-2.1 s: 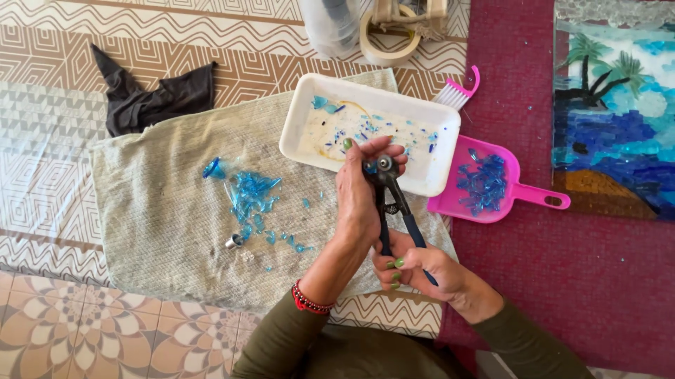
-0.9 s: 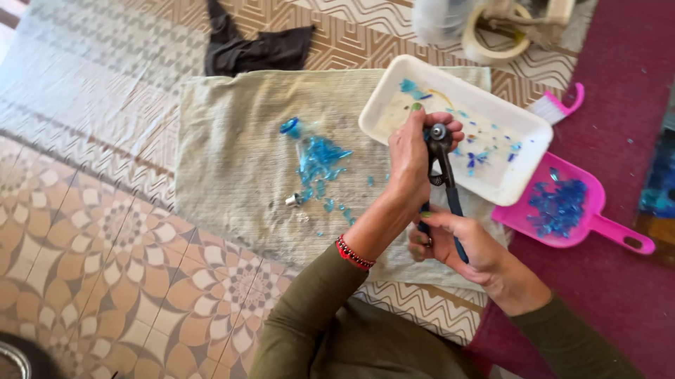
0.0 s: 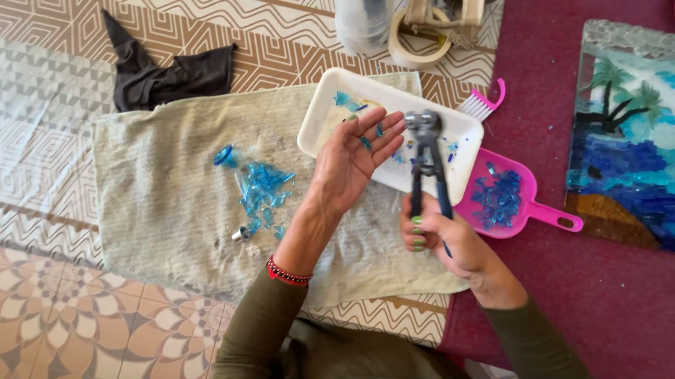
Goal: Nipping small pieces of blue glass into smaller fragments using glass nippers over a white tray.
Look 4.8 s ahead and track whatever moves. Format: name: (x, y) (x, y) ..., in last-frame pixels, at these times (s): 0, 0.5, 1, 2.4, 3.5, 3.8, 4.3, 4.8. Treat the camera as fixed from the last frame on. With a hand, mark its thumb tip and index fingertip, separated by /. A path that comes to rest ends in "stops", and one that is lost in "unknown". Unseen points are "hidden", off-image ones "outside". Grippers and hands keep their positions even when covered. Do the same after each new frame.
glass nippers with blue handles: (427, 165) (450, 171) (446, 172) (442, 172) (431, 176) (422, 180) (411, 187) (410, 188)
small blue glass piece: (366, 143) (375, 147) (381, 143) hidden hidden (392, 139) (385, 142) (387, 147)
left hand: (356, 120)/(386, 111) (375, 136)/(398, 110) (345, 120)/(401, 106) (395, 148)/(387, 129) (389, 140)/(396, 138) (385, 139)/(390, 135) (377, 136)/(385, 133) (381, 141)/(388, 139)
right hand: (412, 221)/(403, 208) (421, 223)/(416, 206) (416, 225)/(412, 208) (414, 226)/(412, 209) (410, 232)/(404, 217) (413, 237)/(398, 222) (414, 246)/(389, 222) (417, 248)/(387, 220)

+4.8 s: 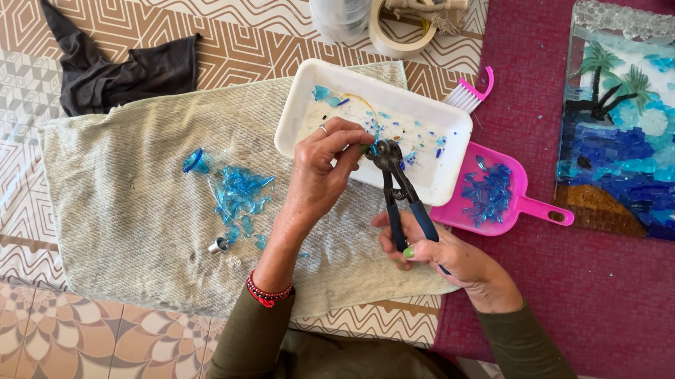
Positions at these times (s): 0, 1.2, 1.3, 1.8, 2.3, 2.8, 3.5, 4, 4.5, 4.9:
glass nippers with blue handles: (398, 191) (397, 192) (397, 190) (397, 186) (398, 196) (400, 187) (466, 137) (441, 142) (511, 139) (495, 140)
small blue glass piece: (372, 148) (379, 150) (381, 149) (380, 148) hidden hidden (397, 161) (395, 167) (427, 156) (423, 157)
left hand: (365, 142)/(373, 140) (381, 138)/(385, 137) (382, 138)/(385, 137) (369, 130)/(382, 128) (363, 121)/(401, 138) (355, 117)/(401, 115) (313, 130)/(414, 105) (321, 127)/(414, 104) (406, 144)/(421, 142) (416, 149)/(418, 146)
right hand: (407, 256)/(375, 225) (402, 260)/(376, 239) (403, 260)/(374, 237) (401, 258)/(375, 238) (380, 254)/(374, 242) (389, 243)/(386, 233) (407, 176)/(435, 167) (396, 170)/(423, 160) (424, 159)/(457, 154) (422, 159)/(452, 156)

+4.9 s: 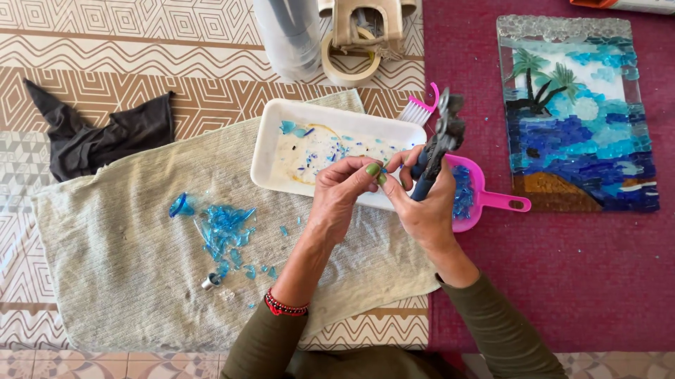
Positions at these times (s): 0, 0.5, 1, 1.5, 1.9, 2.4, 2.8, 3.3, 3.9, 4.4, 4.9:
glass nippers with blue handles: (438, 147) (451, 145) (469, 141) (472, 139) (467, 138) (472, 136) (469, 127) (469, 132) (387, 203) (378, 208) (377, 213)
small blue glass piece: (382, 171) (382, 166) (383, 165) (386, 169) (383, 172) (384, 170) (388, 170) (388, 173) (349, 173) (352, 175) (352, 179)
left hand: (374, 164)/(377, 162) (373, 168)/(377, 159) (375, 169)/(377, 156) (380, 172)/(382, 163) (379, 176)/(375, 170) (383, 173)/(376, 163) (385, 175)/(385, 168) (388, 174)/(387, 167) (344, 169)/(344, 165) (352, 171)/(354, 169) (352, 175)/(354, 174)
right hand: (380, 173)/(405, 166) (386, 170)/(410, 164) (388, 168)/(417, 163) (393, 165)/(418, 160) (386, 170)/(414, 161) (389, 171)/(416, 158) (397, 165)/(416, 158) (392, 166)/(414, 159) (400, 258)/(372, 247) (397, 268)/(357, 250) (408, 277)/(352, 251)

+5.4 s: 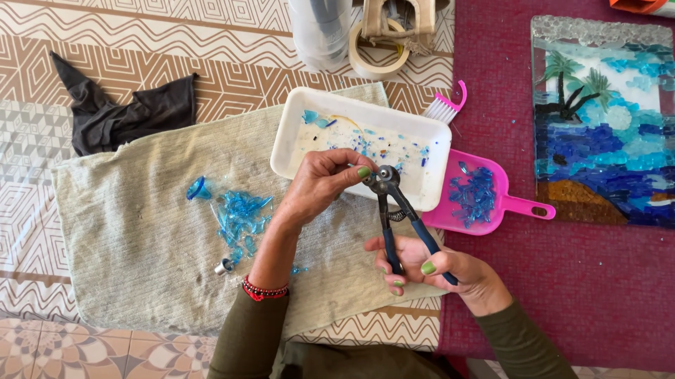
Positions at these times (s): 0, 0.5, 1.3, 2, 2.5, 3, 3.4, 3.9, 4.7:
glass nippers with blue handles: (397, 211) (395, 210) (395, 207) (395, 206) (395, 207) (394, 207) (394, 209) (397, 204) (416, 201)
right hand: (429, 276)/(367, 247) (426, 273)/(370, 252) (421, 268)/(387, 254) (423, 267)/(382, 254) (422, 268)/(388, 254) (424, 268)/(378, 253) (421, 271)/(383, 257) (425, 268)/(390, 253) (421, 269)/(390, 242)

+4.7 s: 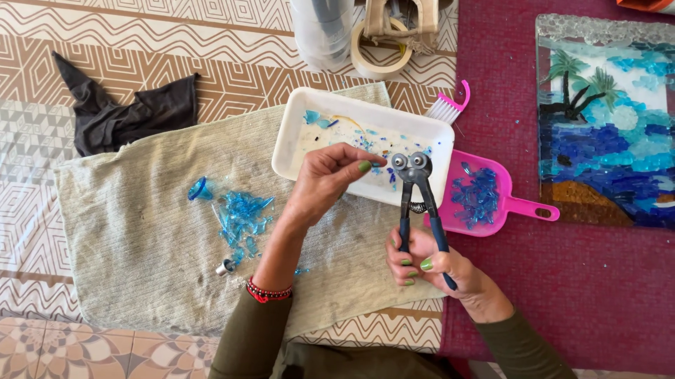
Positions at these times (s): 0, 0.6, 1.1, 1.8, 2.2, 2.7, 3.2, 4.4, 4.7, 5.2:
glass nippers with blue handles: (418, 202) (411, 202) (533, 213) (491, 198) (467, 202) (474, 196) (475, 195) (464, 193) stops
left hand: (372, 162)/(376, 156) (377, 166)/(383, 160) (469, 188)/(478, 171) (391, 178)/(391, 128) (378, 173)/(381, 127) (372, 163)/(368, 139) (371, 155)/(360, 137) (365, 154)/(362, 137) (343, 142)/(346, 132) (359, 152)/(367, 154)
right hand: (422, 271)/(392, 243) (414, 267)/(387, 243) (477, 295)/(457, 246) (454, 271)/(436, 227) (437, 275)/(417, 230) (443, 269)/(424, 225) (445, 268)/(426, 225) (438, 268)/(418, 226) stops

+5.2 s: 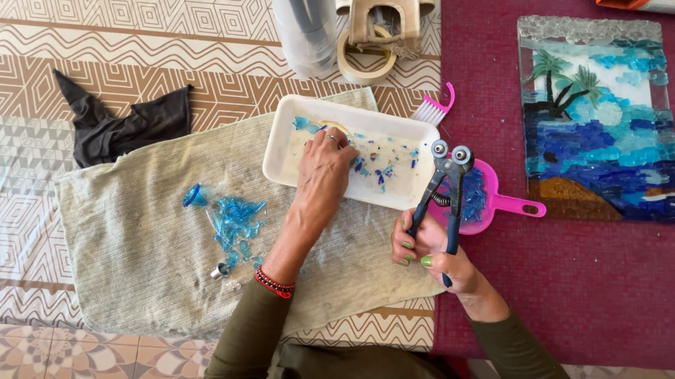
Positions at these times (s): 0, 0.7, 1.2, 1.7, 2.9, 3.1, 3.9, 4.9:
glass nippers with blue handles: (444, 194) (436, 200) (406, 216) (412, 212) (413, 220) (409, 246) (395, 229) (382, 215)
left hand: (347, 155)/(355, 157) (250, 170)/(249, 141) (263, 236)/(268, 226) (291, 226)/(287, 228) (335, 208)/(336, 198) (400, 191)/(409, 179) (266, 268)/(263, 273) (318, 200)/(318, 191)
right hand: (423, 268)/(404, 228) (420, 272)/(399, 238) (396, 283)/(378, 252) (400, 287)/(379, 245) (410, 296)/(379, 255) (413, 323)/(376, 285) (389, 297)/(371, 271) (390, 279)/(370, 257)

